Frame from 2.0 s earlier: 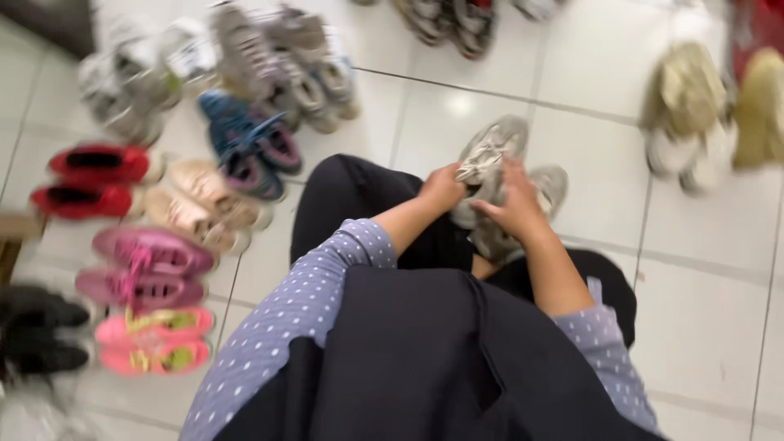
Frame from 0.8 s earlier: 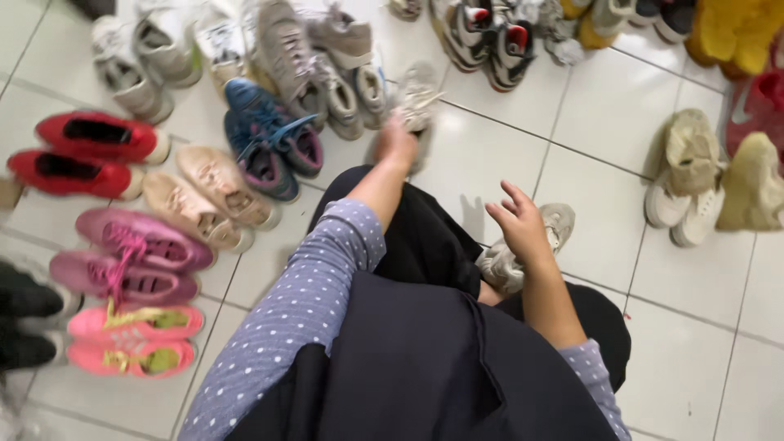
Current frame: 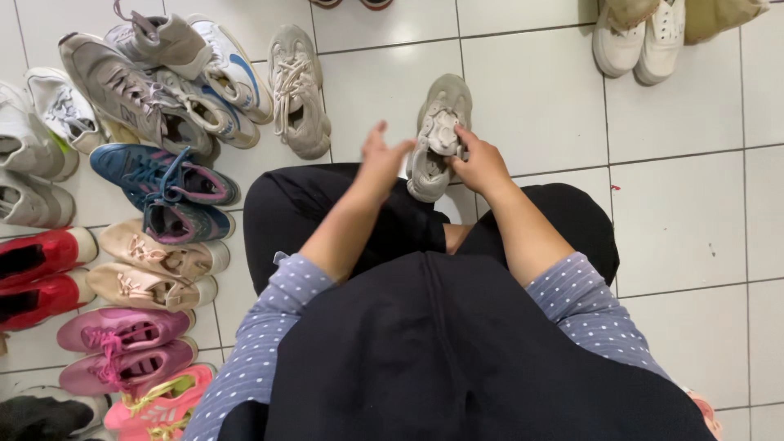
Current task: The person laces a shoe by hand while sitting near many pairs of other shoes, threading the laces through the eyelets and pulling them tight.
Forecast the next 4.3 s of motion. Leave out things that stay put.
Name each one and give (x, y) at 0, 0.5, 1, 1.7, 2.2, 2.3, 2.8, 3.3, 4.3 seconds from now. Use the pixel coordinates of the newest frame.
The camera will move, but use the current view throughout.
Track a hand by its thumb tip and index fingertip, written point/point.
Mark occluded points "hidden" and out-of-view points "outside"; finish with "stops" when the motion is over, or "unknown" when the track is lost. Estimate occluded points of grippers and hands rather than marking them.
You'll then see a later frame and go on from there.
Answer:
beige sneaker: (298, 93) (298, 93) (298, 93) (298, 93) (298, 91) (295, 92) (355, 118) (354, 119) (348, 118)
off-white shoelace: hidden hidden hidden (528, 117) (494, 145) (498, 149) (482, 144) (459, 157) (446, 140)
left hand: (416, 142)/(386, 123) (427, 167)/(420, 139) (427, 166)/(418, 140) (426, 160)/(417, 129) (343, 109)/(292, 103) (344, 110)/(296, 100) (355, 102)/(328, 108) (335, 95)/(323, 74) (321, 108)/(325, 112)
right hand: (452, 160)/(456, 128) (431, 170)/(441, 169) (432, 170)/(436, 166) (550, 100)/(550, 100) (448, 194)/(477, 183) (436, 207)/(468, 186) (466, 179)/(472, 166) (439, 162)/(436, 156) (444, 156)/(444, 139)

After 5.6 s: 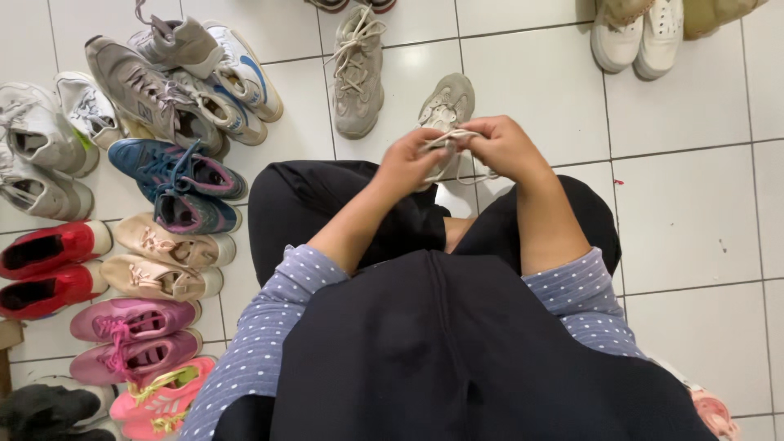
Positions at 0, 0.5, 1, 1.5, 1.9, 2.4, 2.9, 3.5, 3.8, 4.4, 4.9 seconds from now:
off-white shoelace: (453, 138) (471, 125) (439, 164) (467, 137) (481, 144) (485, 135) (487, 123) (473, 125) (469, 127) (469, 124) (470, 110)
left hand: (446, 153)/(445, 132) (338, 121)/(339, 139) (427, 162)/(425, 156) (413, 141)/(417, 147) (423, 153)/(425, 160) (426, 153)/(423, 163) (441, 115)/(424, 88) (426, 108)/(423, 93) (428, 104)/(432, 86) (433, 96)/(436, 88) (432, 96)/(437, 91)
right hand: (460, 141)/(450, 140) (598, 98)/(597, 95) (437, 172)/(435, 127) (515, 131)/(519, 133) (411, 162)/(407, 144) (422, 160)/(416, 147) (488, 75)/(485, 66) (459, 93)/(460, 87) (458, 96)/(459, 92) (457, 95)/(457, 93) (447, 96)/(452, 91)

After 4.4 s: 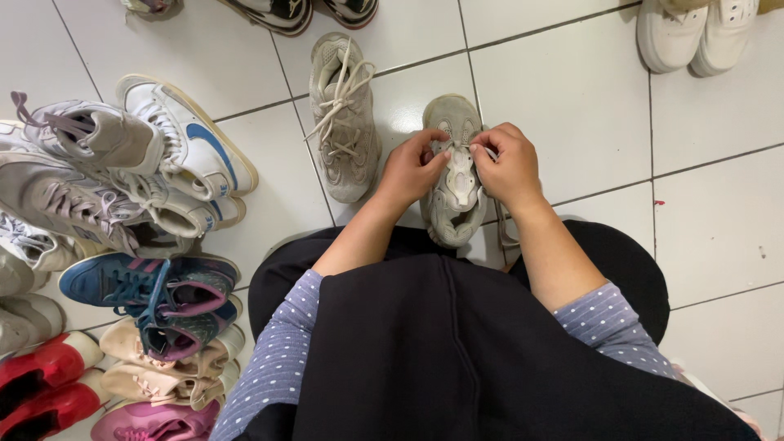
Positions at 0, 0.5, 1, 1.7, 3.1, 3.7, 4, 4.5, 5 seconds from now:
beige sneaker: (454, 170) (454, 171) (453, 173) (454, 174) (449, 168) (441, 168) (439, 170) (426, 196) (433, 178)
off-white shoelace: (492, 184) (491, 164) (469, 153) (472, 144) (455, 142) (432, 145) (439, 147) (474, 150) (423, 162)
left hand: (446, 156)/(446, 140) (445, 156)/(448, 144) (442, 152)/(436, 150) (438, 152)/(438, 144) (438, 133)/(425, 120) (387, 103)/(387, 124) (417, 164)/(394, 152) (374, 124)/(357, 140) (393, 172)/(386, 181)
right hand: (474, 147)/(474, 143) (460, 146)/(466, 139) (452, 155)/(457, 141) (463, 146)/(466, 125) (435, 188)/(461, 126) (474, 151)/(478, 157) (466, 159)/(473, 155) (606, 126)/(602, 120) (438, 184)/(465, 173)

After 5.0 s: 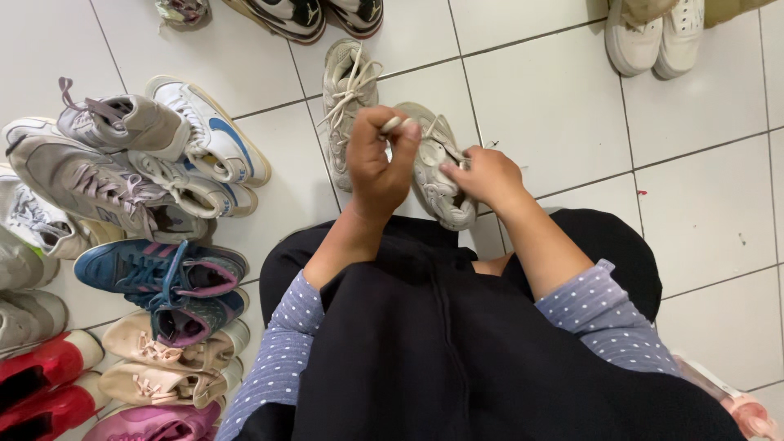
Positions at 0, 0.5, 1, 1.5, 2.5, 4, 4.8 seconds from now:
beige sneaker: (435, 165) (461, 140) (461, 140) (461, 140) (461, 140) (471, 164) (487, 199)
off-white shoelace: (429, 135) (461, 107) (507, 152) (622, 236) (694, 364) (554, 341) (691, 396)
left hand: (408, 121)/(403, 129) (392, 108)/(377, 109) (477, 161)/(487, 149) (486, 244)/(506, 195) (694, 327)/(736, 318) (493, 317)/(499, 293) (705, 372)/(725, 343)
right hand: (441, 167)/(464, 161) (492, 132)/(499, 119) (542, 169)/(540, 163) (728, 227)/(725, 228) (761, 335)/(768, 354) (491, 164)/(491, 152) (510, 165)/(525, 120)

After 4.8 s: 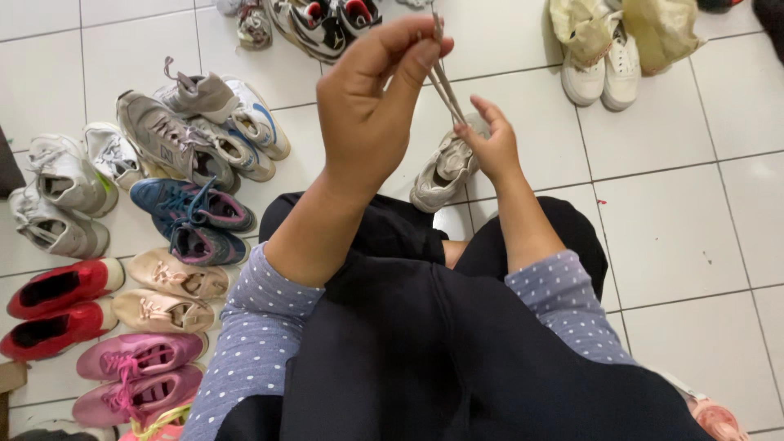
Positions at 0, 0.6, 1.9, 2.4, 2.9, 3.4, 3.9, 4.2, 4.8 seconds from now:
beige sneaker: (447, 165) (434, 183) (444, 162) (444, 161) (444, 161) (443, 161) (451, 150) (451, 150) (449, 140)
off-white shoelace: (446, 88) (444, 94) (403, 109) (405, 112) (404, 109) (400, 147) (444, 161) (449, 155) (459, 138)
left hand: (432, 46)/(434, 25) (447, 71)/(453, 52) (335, 47)/(333, 34) (360, 62)/(360, 50) (352, 59)/(352, 48) (371, 91)/(368, 80) (456, 126)/(456, 119) (416, 110)/(418, 106) (444, 141)/(438, 133)
right hand: (457, 125)/(472, 98) (446, 92)/(449, 81) (462, 143)/(462, 133) (464, 136)/(462, 134) (466, 134)/(459, 128) (472, 139)/(464, 113) (446, 137)/(447, 138) (507, 112)/(506, 107) (500, 120)/(489, 109)

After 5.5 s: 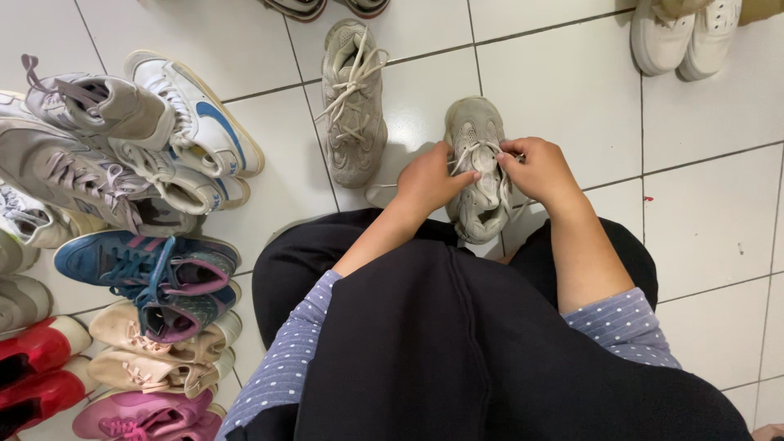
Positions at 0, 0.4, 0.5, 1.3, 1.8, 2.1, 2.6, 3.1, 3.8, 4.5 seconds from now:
off-white shoelace: (480, 147) (481, 146) (480, 147) (481, 144) (479, 141) (488, 135) (488, 134) (485, 135) (534, 126) (504, 120)
left hand: (478, 174)/(451, 154) (466, 160)/(455, 155) (461, 157)/(455, 154) (452, 133)/(451, 133) (430, 138)/(447, 125) (461, 146)/(466, 119) (466, 160)/(456, 111) (468, 148)/(462, 115) (456, 139)/(438, 111) (475, 162)/(459, 145)
right hand: (501, 155)/(501, 149) (508, 156)/(499, 146) (512, 154)/(500, 146) (519, 133)/(506, 129) (517, 142)/(522, 130) (463, 149)/(464, 138) (462, 157)/(462, 147) (504, 121)/(505, 128) (716, 98)/(737, 83) (479, 147)/(480, 143)

